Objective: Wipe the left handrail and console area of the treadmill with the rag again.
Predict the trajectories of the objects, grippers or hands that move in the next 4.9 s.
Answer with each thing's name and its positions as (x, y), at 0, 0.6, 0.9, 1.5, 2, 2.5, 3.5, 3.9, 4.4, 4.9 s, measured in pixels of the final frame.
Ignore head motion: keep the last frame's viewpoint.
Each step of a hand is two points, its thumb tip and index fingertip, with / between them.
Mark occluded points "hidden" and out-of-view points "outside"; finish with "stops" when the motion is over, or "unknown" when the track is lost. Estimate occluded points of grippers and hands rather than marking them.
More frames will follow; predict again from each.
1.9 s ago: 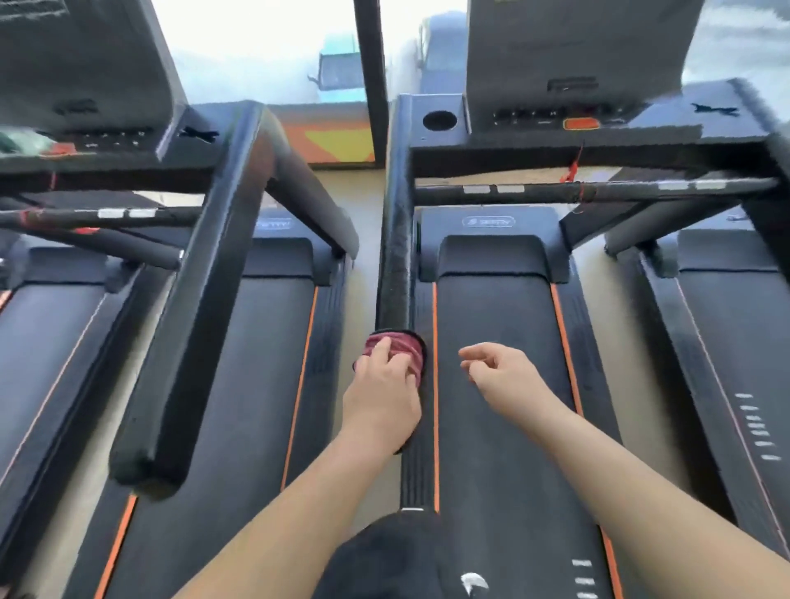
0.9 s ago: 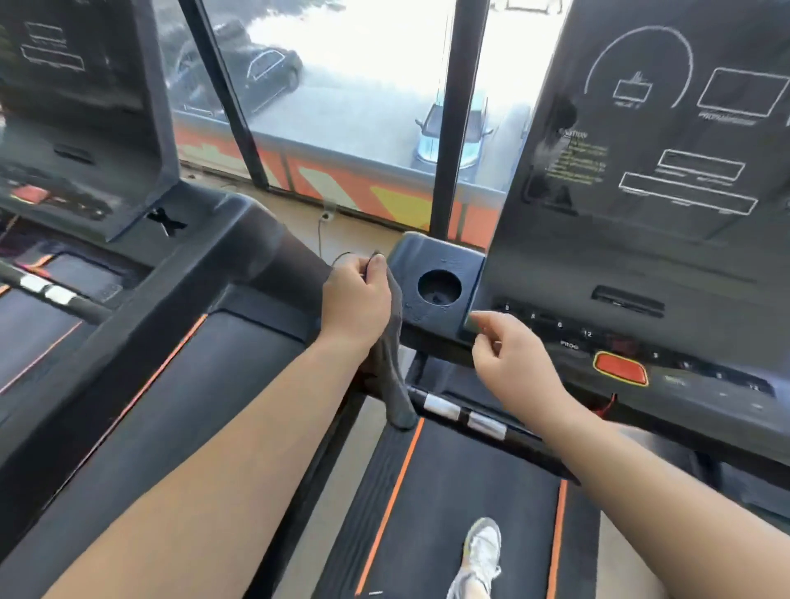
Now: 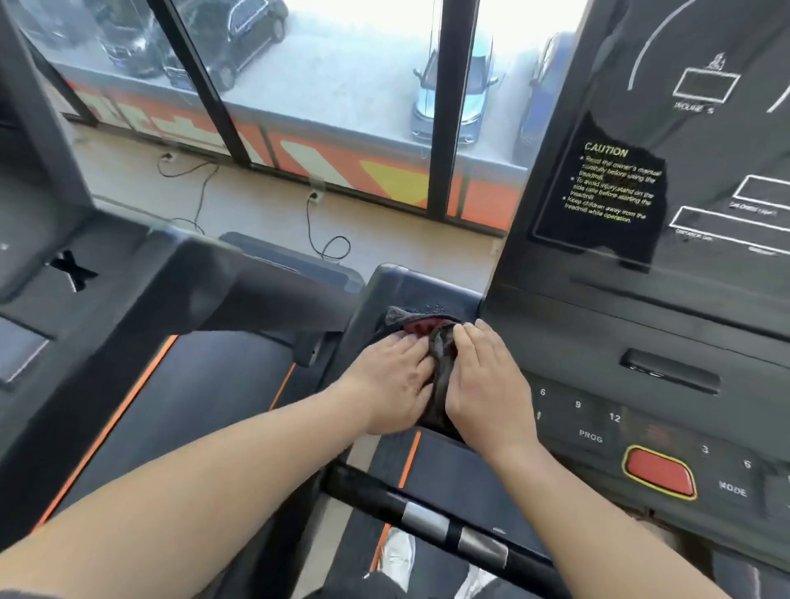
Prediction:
dark red rag with gray backing: (430, 343) (447, 347) (435, 341) (425, 373) (441, 376) (437, 381) (413, 280) (439, 322) (412, 289) (410, 299)
left hand: (434, 381)/(430, 358) (441, 347)/(437, 344) (426, 364)/(414, 371) (410, 368)/(408, 366) (436, 338)/(434, 355) (437, 376)/(428, 334) (451, 304)/(453, 269) (436, 336)/(446, 318) (470, 306)/(458, 274) (457, 317)/(464, 284)
right hand: (466, 365)/(466, 333) (476, 369)/(484, 334) (474, 370)/(483, 336) (477, 375)/(484, 339) (481, 374)/(486, 339) (477, 376)/(484, 339) (478, 373)/(484, 335) (479, 370)/(484, 335) (479, 371)/(485, 333) (477, 361)/(493, 322)

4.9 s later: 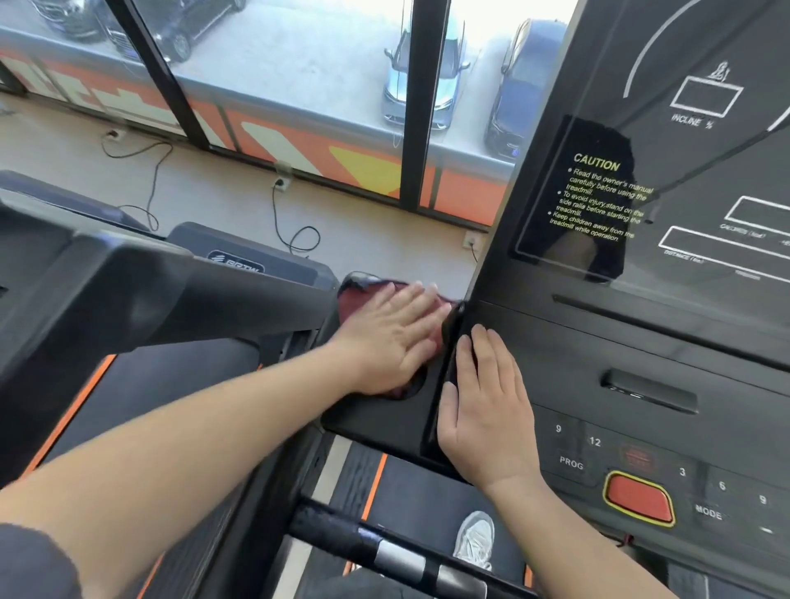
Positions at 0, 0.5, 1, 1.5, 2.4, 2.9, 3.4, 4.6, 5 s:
dark red rag with gray backing: (383, 315) (390, 326) (384, 331) (350, 367) (323, 459) (293, 491) (263, 545) (275, 541) (258, 575)
left hand: (433, 336)/(441, 297) (407, 300)/(403, 263) (403, 347)/(392, 297) (353, 375)/(324, 325) (312, 461)/(289, 404) (271, 502)/(252, 451) (258, 566)/(228, 506) (273, 536)/(231, 492) (240, 554)/(206, 517)
right hand: (455, 384)/(472, 341) (457, 385)/(472, 341) (444, 386)/(473, 343) (441, 387)/(473, 341) (414, 422)/(420, 385) (399, 448)/(396, 407) (398, 448)/(396, 406) (375, 446)/(402, 420) (372, 444)/(395, 415)

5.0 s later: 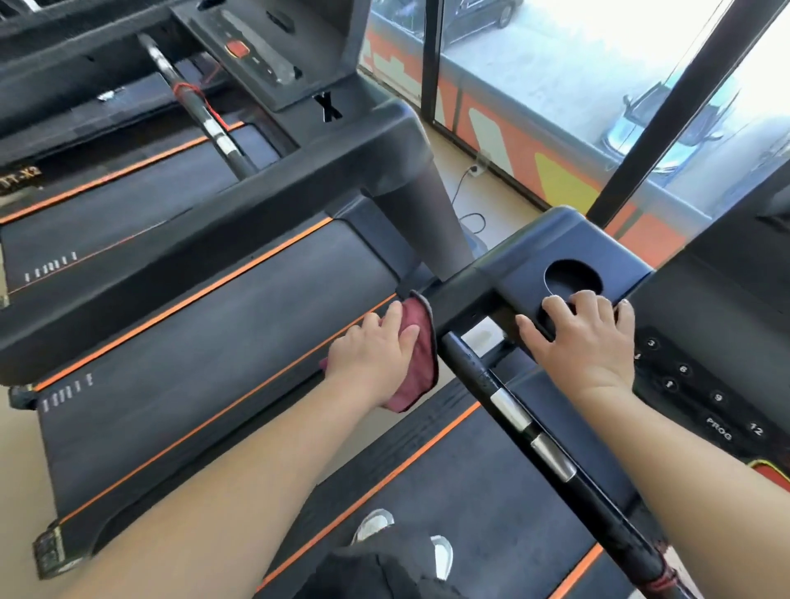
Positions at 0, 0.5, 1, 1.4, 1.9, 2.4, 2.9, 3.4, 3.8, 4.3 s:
dark red rag with gray backing: (407, 352) (344, 374) (309, 419) (233, 470) (194, 502) (136, 540) (127, 550) (154, 522) (248, 446) (361, 373)
left hand: (410, 324)/(393, 297) (383, 399)/(373, 345) (315, 397)/(302, 364) (231, 476)/(229, 423) (190, 484)/(200, 440) (117, 525)/(155, 488) (94, 526)/(148, 500) (146, 523)/(157, 467) (272, 475)/(253, 404) (367, 405)/(364, 347)
right hand: (528, 320)/(554, 315) (401, 343)/(399, 326) (372, 360)/(389, 322) (303, 414)/(304, 399) (267, 422)/(302, 396) (271, 423)/(301, 391) (237, 452)/(256, 432) (245, 451)/(246, 434) (356, 430)/(346, 405) (495, 382)/(488, 361)

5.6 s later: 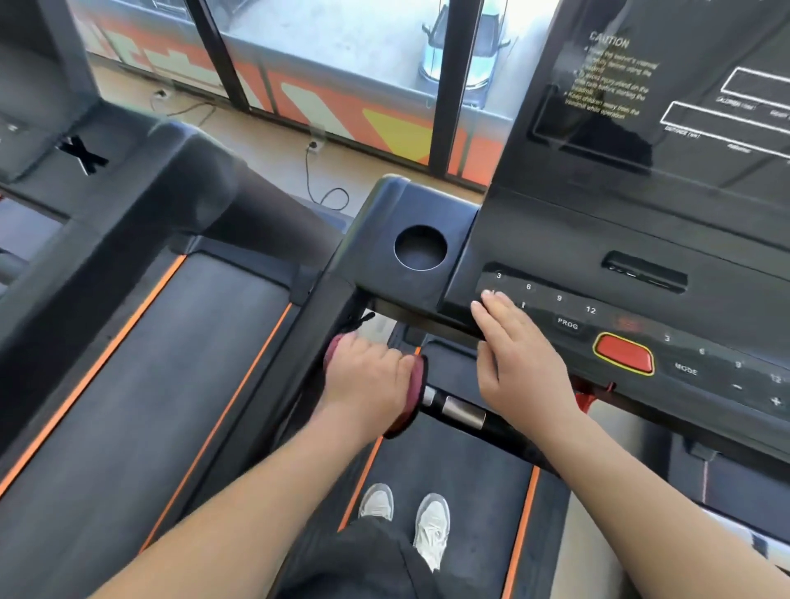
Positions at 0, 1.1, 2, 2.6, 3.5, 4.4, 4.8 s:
dark red rag with gray backing: (383, 380) (438, 401) (389, 385) (508, 434) (527, 440) (598, 478) (618, 479)
left hand: (399, 357)/(391, 374) (453, 391)/(439, 395) (415, 380)/(397, 377) (561, 442)/(532, 441) (557, 445)/(529, 436) (657, 541)/(650, 481) (673, 496)/(650, 495)
right hand: (492, 344)/(481, 308) (589, 420)/(617, 378) (532, 435)/(548, 400) (639, 525)/(681, 484) (660, 515)/(684, 496) (686, 520)/(694, 507) (662, 518)/(698, 517)

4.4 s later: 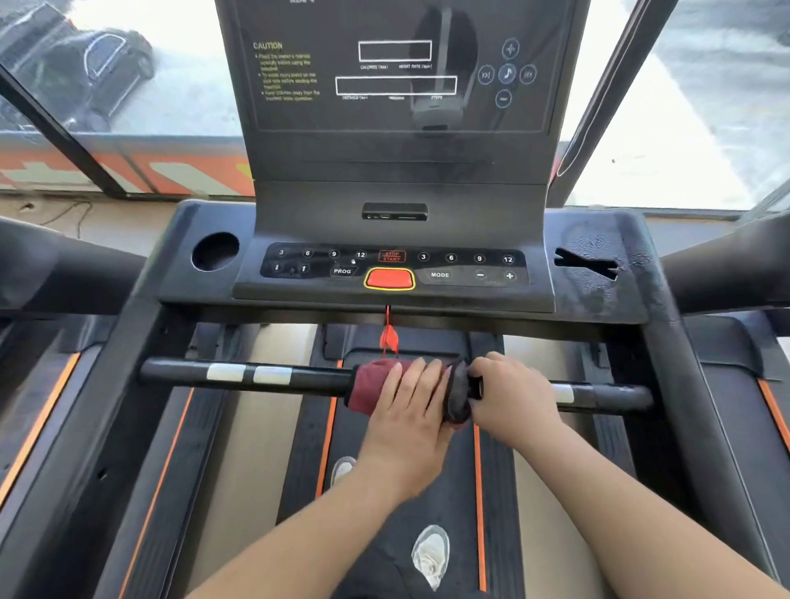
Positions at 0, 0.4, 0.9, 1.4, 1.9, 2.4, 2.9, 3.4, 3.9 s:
dark red rag with gray backing: (395, 388) (406, 381) (414, 383) (287, 352) (342, 374) (476, 391) (476, 379) (482, 409) (500, 423)
left hand: (447, 420)/(440, 375) (445, 377)/(437, 385) (467, 376)/(426, 389) (290, 342)/(293, 344) (351, 373)/(355, 393) (509, 406)/(485, 371) (491, 380)/(484, 392) (503, 371)/(484, 377) (523, 379)/(495, 381)
right hand: (465, 393)/(473, 381) (450, 400)/(476, 388) (450, 401)/(474, 383) (449, 394)/(463, 377) (451, 402)/(461, 374) (542, 426)/(555, 394) (537, 419)/(556, 399) (535, 420)/(557, 396) (574, 398)/(595, 375)

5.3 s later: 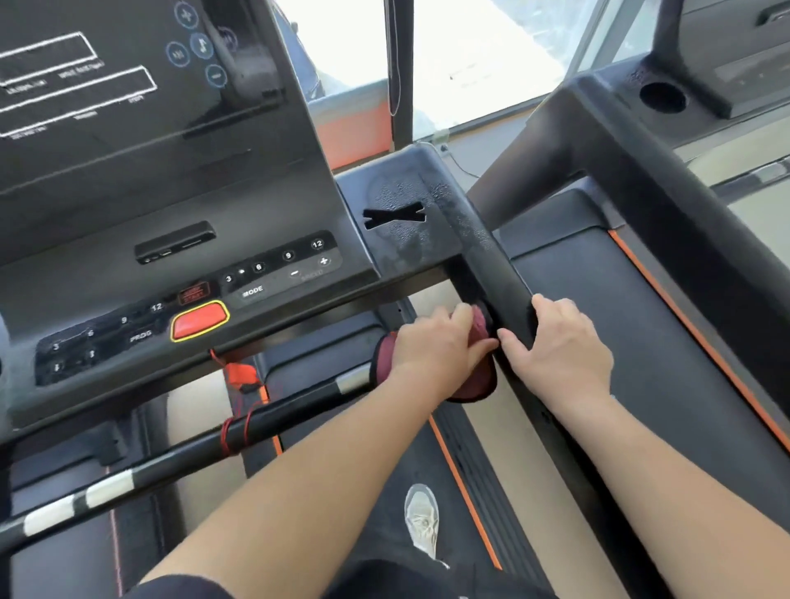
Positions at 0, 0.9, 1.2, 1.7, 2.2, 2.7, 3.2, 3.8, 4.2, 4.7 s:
dark red rag with gray backing: (444, 358) (441, 332) (442, 339) (437, 338) (435, 334) (339, 387) (441, 333) (392, 141) (434, 212) (444, 211)
left hand: (492, 345)/(455, 329) (481, 317)/(462, 318) (463, 368)/(457, 330) (463, 368)/(440, 348) (469, 365)/(447, 347) (349, 356)/(345, 367) (459, 347)/(433, 323) (397, 158)/(376, 181) (442, 213)/(422, 175) (446, 234)/(445, 198)
right hand: (503, 330)/(536, 311) (502, 331)/(536, 309) (498, 334)/(530, 320) (498, 329)/(529, 307) (499, 327)/(530, 307) (499, 329)/(531, 317) (500, 330)/(530, 312) (467, 265)/(502, 246) (454, 258)/(485, 249) (457, 253)/(491, 244)

